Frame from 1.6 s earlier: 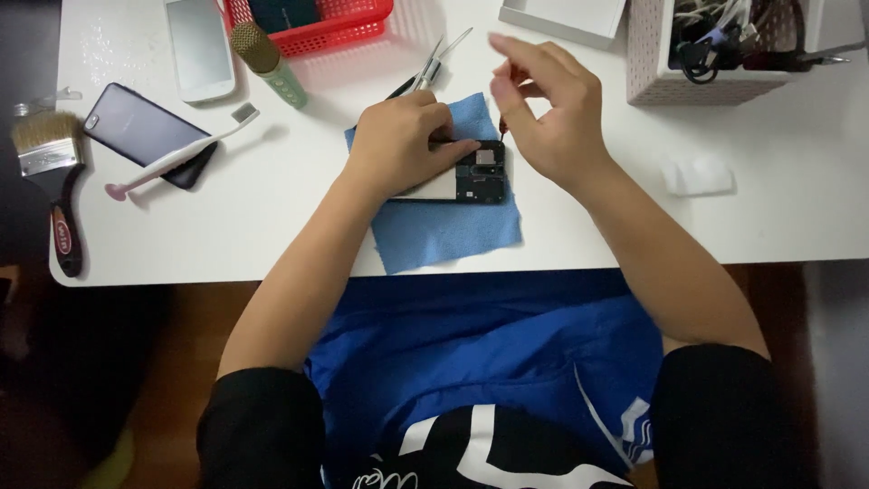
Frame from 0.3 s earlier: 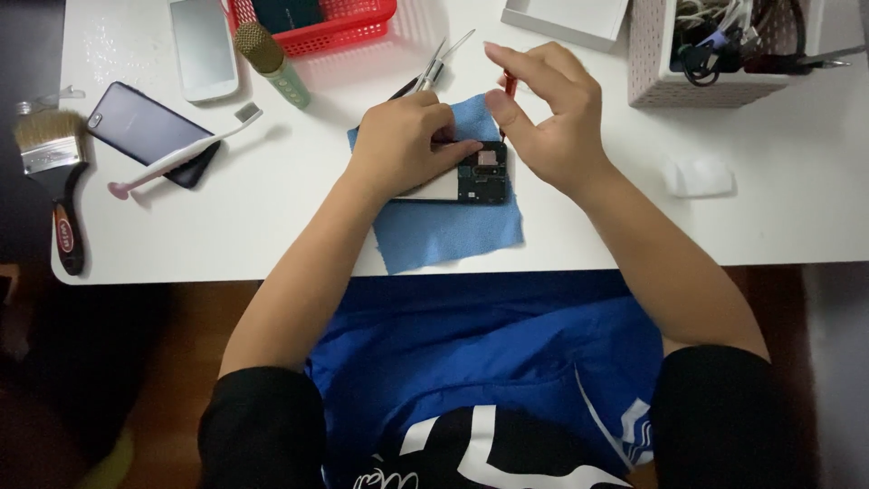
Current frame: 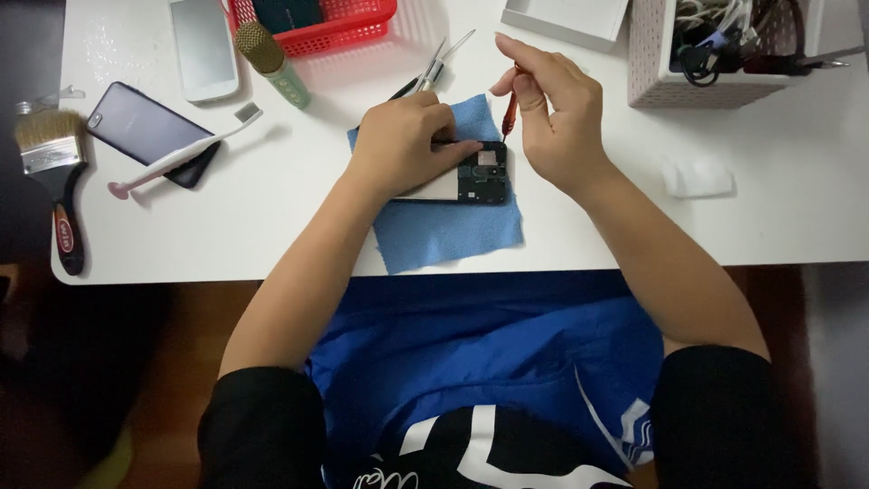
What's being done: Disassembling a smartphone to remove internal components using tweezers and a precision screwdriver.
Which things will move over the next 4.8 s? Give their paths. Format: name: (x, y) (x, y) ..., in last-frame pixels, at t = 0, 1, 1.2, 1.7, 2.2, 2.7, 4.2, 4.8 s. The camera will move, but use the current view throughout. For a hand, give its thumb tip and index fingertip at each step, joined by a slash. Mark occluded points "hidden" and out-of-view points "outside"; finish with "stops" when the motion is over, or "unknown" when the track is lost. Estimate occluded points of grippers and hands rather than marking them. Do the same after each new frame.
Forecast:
red precision screwdriver: (513, 101) (512, 93) (516, 99) (533, 96) (532, 102) (531, 100) (505, 124) (552, 106)
metal tweezers with magnet: (429, 73) (429, 73) (429, 73) (429, 73) (425, 71) (416, 75) (434, 57) (465, 80)
thin black-handled pry tool: (425, 72) (425, 72) (425, 72) (425, 72) (422, 71) (421, 75) hidden (483, 77)
left hand: (475, 147)/(442, 142) (475, 146)/(444, 141) (476, 147)/(441, 143) (467, 129)/(437, 131) (401, 95)/(387, 97) (373, 117)/(386, 92) (415, 65)/(419, 84) (444, 88)/(440, 105)
right hand: (518, 73)/(498, 43) (500, 79)/(495, 52) (514, 71)/(511, 40) (538, 58)/(525, 32) (536, 60)/(524, 36) (533, 64)/(518, 42) (463, 120)/(470, 131) (521, 50)/(512, 59)

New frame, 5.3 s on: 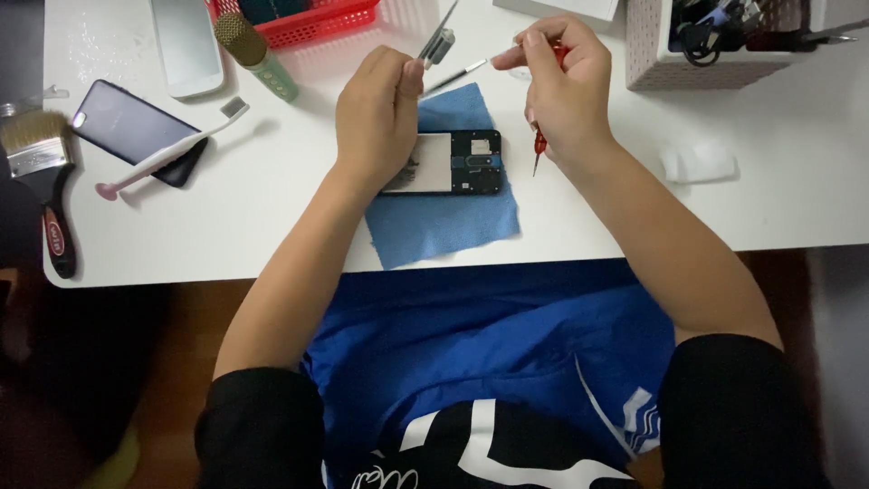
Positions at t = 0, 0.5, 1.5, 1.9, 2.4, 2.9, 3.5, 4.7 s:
red precision screwdriver: (549, 109) (524, 131) (581, 91) (577, 95) (575, 97) (533, 113) (540, 103) (521, 88)
metal tweezers with magnet: (429, 50) (444, 60) (483, 128) (483, 127) (479, 112) (454, 68) stops
thin black-handled pry tool: (447, 82) (412, 84) (382, 58) stops
left hand: (413, 64)/(415, 89) (427, 77)/(438, 79) (472, 127)/(458, 127) (474, 127)/(458, 129) (467, 115)/(463, 114) (439, 79)/(442, 78) (443, 81)/(444, 80) (437, 80)/(436, 87)
right hand: (535, 32)/(521, 47) (485, 68)/(466, 65) (601, 10)/outside (583, 11)/(575, 25) (582, 9)/(572, 24) (483, 82)/(476, 86) (491, 69)/(488, 77) (522, 83)/(523, 61)

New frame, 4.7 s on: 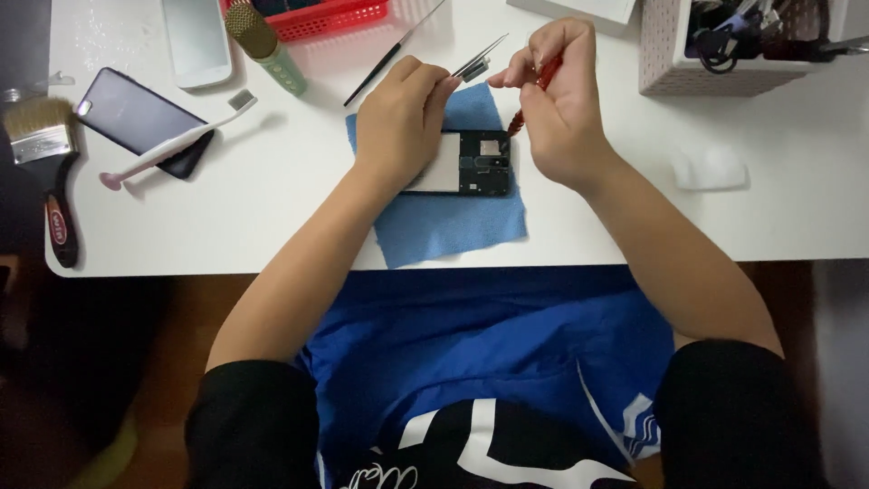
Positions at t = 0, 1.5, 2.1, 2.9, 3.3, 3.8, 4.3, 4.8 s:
red precision screwdriver: (535, 90) (512, 90) (509, 94) (500, 96) (503, 98) (495, 99) (501, 95) (501, 92)
right hand: (536, 84)/(538, 63) (485, 93)/(498, 40) (497, 77)/(508, 35) (479, 90)/(494, 46) (500, 82)/(489, 60) (486, 84)/(481, 56) (487, 83)/(492, 53) (488, 82)/(492, 42)

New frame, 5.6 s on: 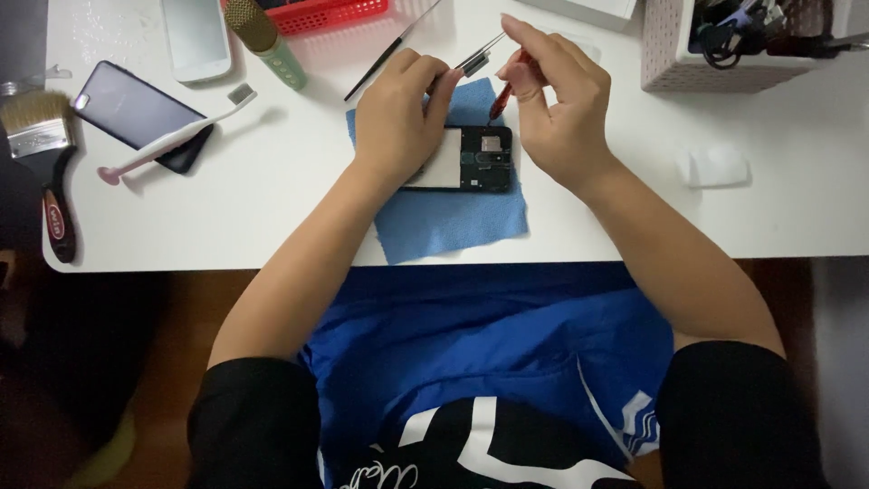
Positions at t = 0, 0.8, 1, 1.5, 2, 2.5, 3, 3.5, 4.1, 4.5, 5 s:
red precision screwdriver: (509, 86) (506, 83) (509, 77) (510, 76) (508, 81) (500, 86) (502, 80) (498, 81) (547, 40) (578, 21) (591, 13)
right hand: (512, 61)/(504, 26) (484, 76)/(493, 37) (518, 61)/(510, 7) (528, 52)/outside (519, 60)/(504, 13) (498, 76)/(483, 27) (488, 81)/(488, 25) (475, 94)/(484, 28) (533, 32)/(549, 17) outside outside

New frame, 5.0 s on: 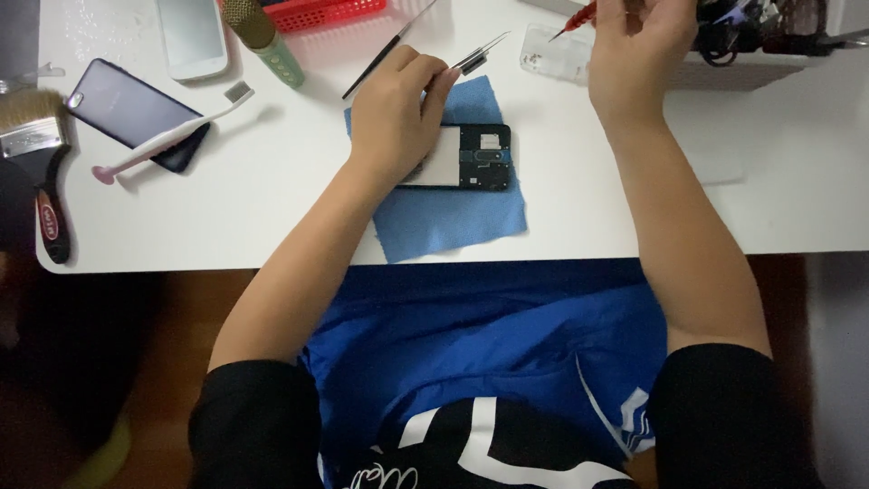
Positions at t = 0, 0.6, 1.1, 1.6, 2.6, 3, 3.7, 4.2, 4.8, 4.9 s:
red precision screwdriver: (591, 11) (490, 88) (480, 93) (474, 91) (475, 89) (477, 89) (474, 89) (475, 89) (473, 99) (474, 96)
right hand: outside (479, 90)/(490, 42) (469, 89)/(475, 46) (461, 85)/(453, 59) (462, 81)/(464, 50) (452, 98)/(460, 48) (486, 81)/(464, 45) (485, 82)/(470, 37) (459, 104)/(458, 55) (467, 88)/(461, 58)

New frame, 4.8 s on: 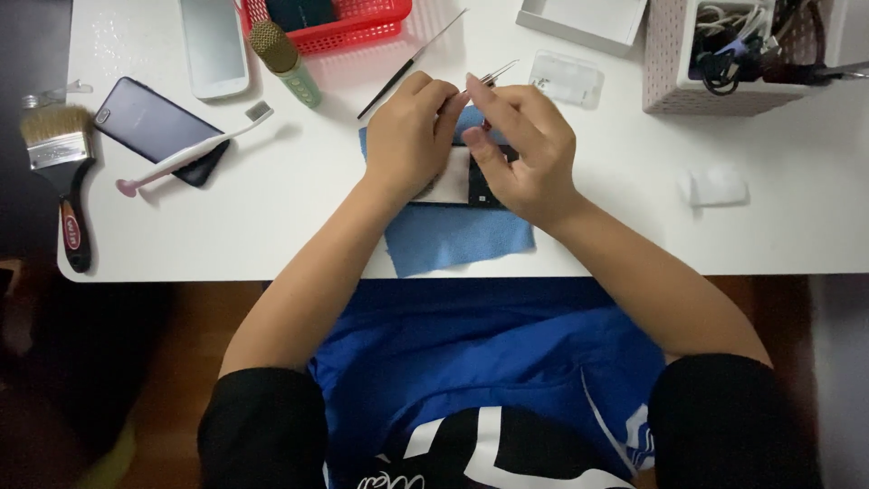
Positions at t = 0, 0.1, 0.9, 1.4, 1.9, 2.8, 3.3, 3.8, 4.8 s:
red precision screwdriver: (486, 125) (487, 122) (496, 101) (505, 101) (565, 65) (606, 80) (529, 129) (529, 121) (595, 75)
metal tweezers with magnet: (477, 86) (476, 86) (473, 88) (474, 89) (468, 135) (460, 112) (467, 81) stops
left hand: (462, 96)/(453, 104) (463, 95)/(452, 107) (461, 95)/(454, 105) (464, 95)/(456, 103) (466, 129)/(453, 137) (458, 105)/(441, 112) (458, 81)/(451, 102) stops
right hand: (472, 129)/(473, 84) (480, 113)/(475, 87) (479, 106)/(491, 52) (501, 92)/(520, 39) (578, 43)/outside (607, 36)/(611, 39) (488, 104)/(481, 100) (488, 97)/(487, 100) (572, 62)/(576, 81)

